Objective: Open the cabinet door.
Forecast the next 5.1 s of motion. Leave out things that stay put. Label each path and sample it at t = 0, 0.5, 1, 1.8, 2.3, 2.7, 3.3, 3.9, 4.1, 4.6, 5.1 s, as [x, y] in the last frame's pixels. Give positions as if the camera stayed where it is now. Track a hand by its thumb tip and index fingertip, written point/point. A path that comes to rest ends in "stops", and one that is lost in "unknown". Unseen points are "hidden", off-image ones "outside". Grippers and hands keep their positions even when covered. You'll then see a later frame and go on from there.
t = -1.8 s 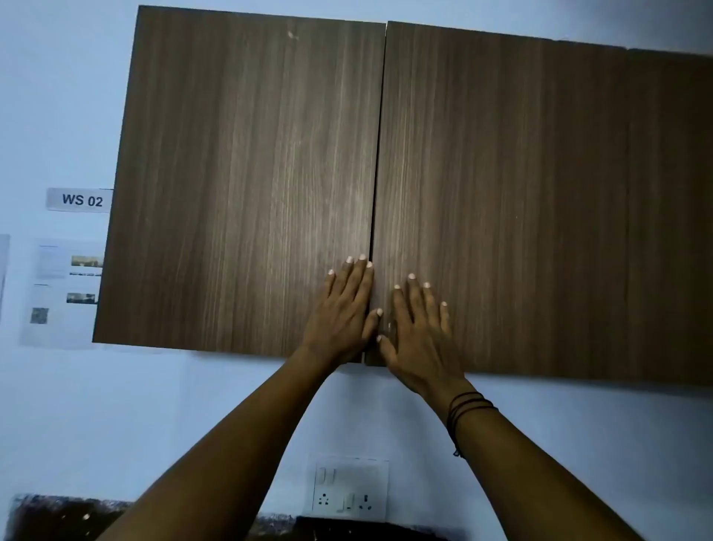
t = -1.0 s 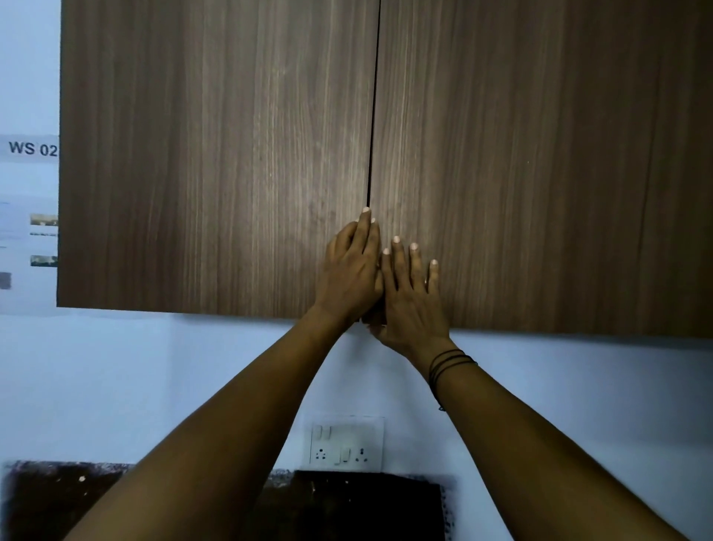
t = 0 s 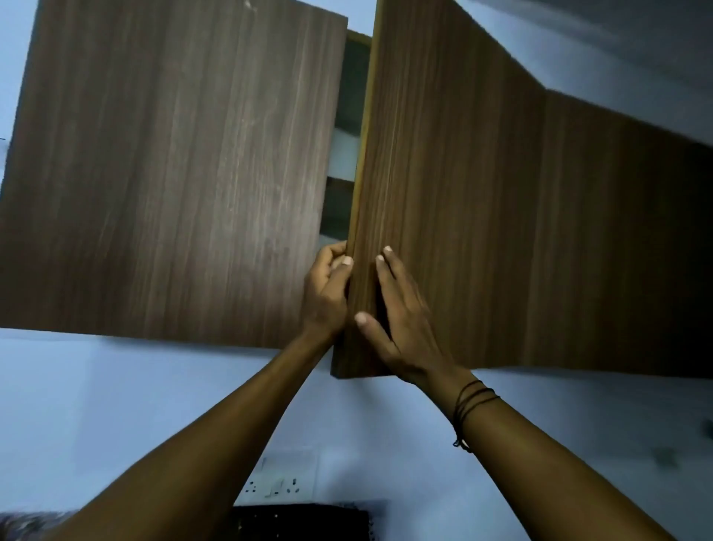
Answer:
wood-grain cabinet door: [446, 195] [537, 165] [672, 200] outside outside outside hidden hidden hidden hidden hidden
wood-grain cabinet door: [173, 167] [173, 167] [173, 167] [173, 167] [173, 167] [173, 167] [193, 171] [187, 141] [158, 117] outside outside
left hand: [347, 259]/[354, 249] [527, 224]/[540, 192] outside outside [537, 247]/[535, 206] [335, 243]/[331, 208] [305, 274]/[289, 228] [286, 237]/[265, 179] [237, 219]/[215, 138] outside unknown
right hand: [355, 309]/[379, 256] [553, 241]/[550, 198] outside outside [553, 248]/[544, 229] [350, 245]/[354, 232] [299, 255]/[313, 243] [306, 220]/[296, 248] [266, 197]/[250, 227] outside unknown

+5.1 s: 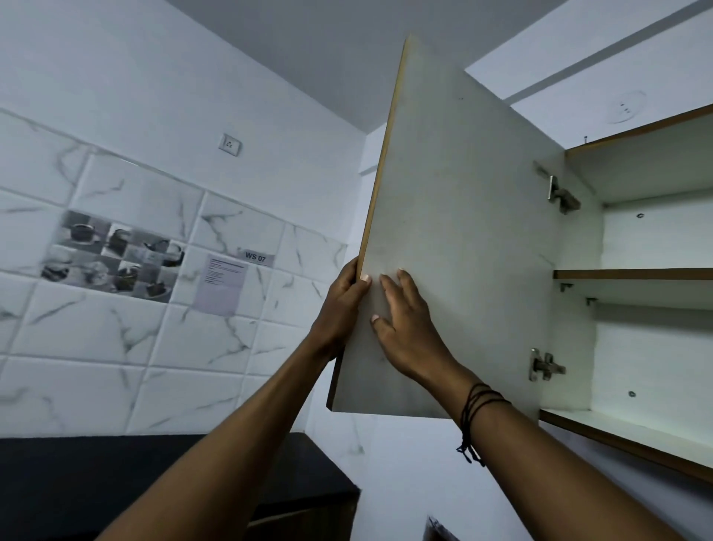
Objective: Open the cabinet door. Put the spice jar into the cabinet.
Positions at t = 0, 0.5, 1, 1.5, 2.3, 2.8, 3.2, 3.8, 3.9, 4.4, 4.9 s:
wood-grain cabinet door: [459, 245] [459, 238] [416, 287] stops
grey-lidded jar of yellow-brown spice: hidden hidden hidden outside outside outside outside outside outside outside [669, 461]
left hand: [369, 274]/[378, 256] [368, 286]/[360, 259] [444, 377]/[444, 352] outside/[515, 532] outside outside outside outside outside outside [625, 414]/[645, 413]
right hand: [376, 312]/[383, 272] [378, 326]/[384, 281] [450, 397]/[453, 356] outside outside outside outside outside outside outside [709, 439]/outside

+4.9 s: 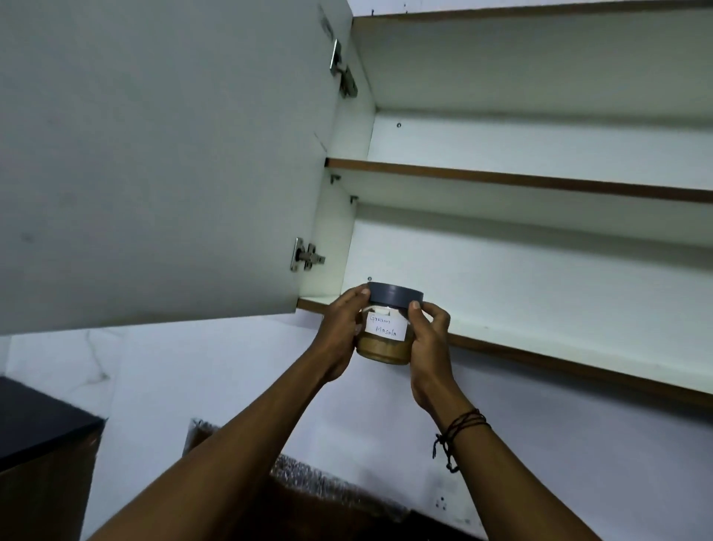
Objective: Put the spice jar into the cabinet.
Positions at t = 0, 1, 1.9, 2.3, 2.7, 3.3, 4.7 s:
grey-lidded jar of yellow-brown spice: [389, 323] [359, 279] [350, 278] stops
left hand: [364, 291]/[379, 288] [341, 259]/[351, 263] [350, 279]/[359, 284] [361, 369]/[366, 351] outside outside outside
right hand: [414, 302]/[416, 302] [368, 280]/[367, 270] [373, 290]/[369, 281] [375, 380]/[373, 361] outside outside outside

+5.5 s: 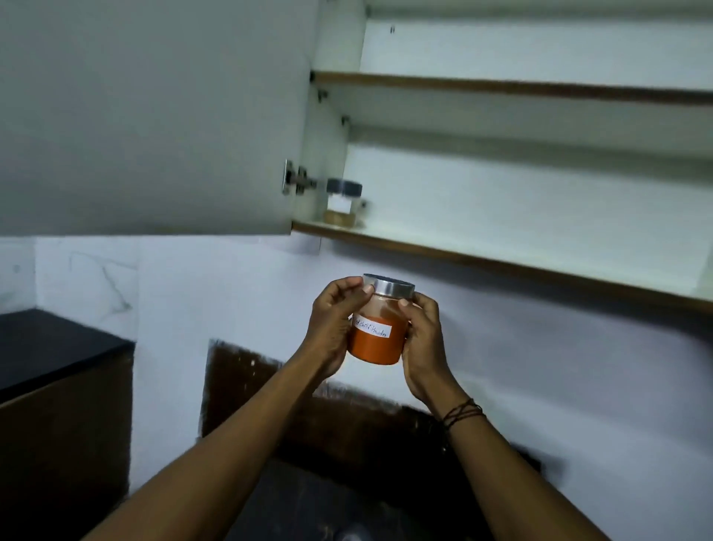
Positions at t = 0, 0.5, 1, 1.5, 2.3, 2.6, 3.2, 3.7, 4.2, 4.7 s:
steel-lidded jar of orange powder: [380, 320] [396, 212] [384, 206] [383, 210] [375, 207] stops
grey-lidded jar of black pepper: outside outside outside outside outside outside outside outside [355, 510] [371, 496]
left hand: [369, 291]/[364, 285] [388, 178]/[391, 185] [377, 177]/[376, 183] [373, 202]/[373, 197] [383, 226]/[391, 220] [381, 340]/[393, 336] [352, 527]/[361, 525] [349, 540]/[349, 517] [328, 484]/[340, 493] [356, 465]/[361, 474]
right hand: [399, 303]/[400, 295] [411, 193]/[413, 188] [396, 197]/[396, 200] [378, 216]/[386, 203] [390, 232]/[380, 230] [388, 346]/[382, 337] outside/[352, 530] outside/[352, 536] [351, 521]/[368, 488] [400, 488]/[400, 475]

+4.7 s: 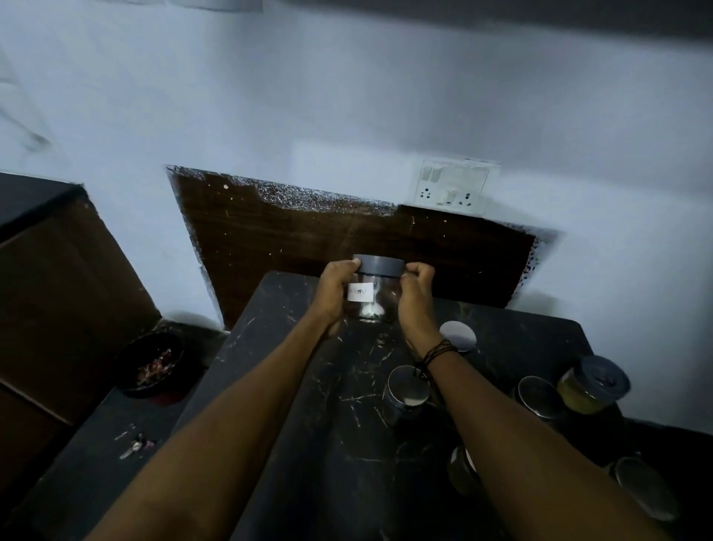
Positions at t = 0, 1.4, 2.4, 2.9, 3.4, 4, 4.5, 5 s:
grey-lidded jar of black pepper: [375, 289] outside outside outside stops
steel-lidded clear jar of dark spice: [407, 395] [407, 395] [407, 395] [407, 395] [407, 395] [407, 395] [410, 392] [408, 373]
left hand: [358, 264]/[363, 272] outside outside outside [488, 47]/[497, 65] [416, 361]/[421, 375] [401, 365]/[408, 373] [386, 355]/[390, 363]
right hand: [406, 277]/[405, 267] outside outside outside [481, 88]/[475, 79] [412, 381]/[412, 379] [391, 406]/[411, 365] [428, 365]/[429, 359]

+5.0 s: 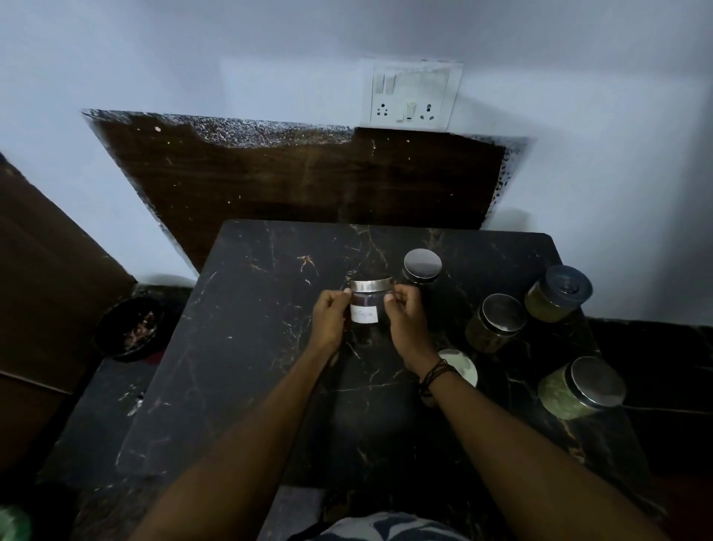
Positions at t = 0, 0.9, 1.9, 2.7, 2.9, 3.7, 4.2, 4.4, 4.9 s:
steel-lidded clear jar of dark spice: [370, 307] [383, 136] outside outside outside outside hidden hidden hidden
steel-lidded jar of brownish spice: [455, 371] [455, 371] [455, 371] [455, 371] [455, 371] [455, 371] [455, 371] [462, 391] [462, 372]
left hand: [347, 292]/[352, 300] [347, 117]/[356, 108] outside outside outside [468, 101]/[482, 104] [449, 351]/[463, 347] [450, 354]/[458, 352] [419, 331]/[440, 339]
right hand: [389, 296]/[391, 290] [408, 130]/[408, 107] outside outside outside [464, 122]/[453, 112] [444, 368]/[448, 351] [439, 387]/[455, 345] [442, 376]/[471, 342]

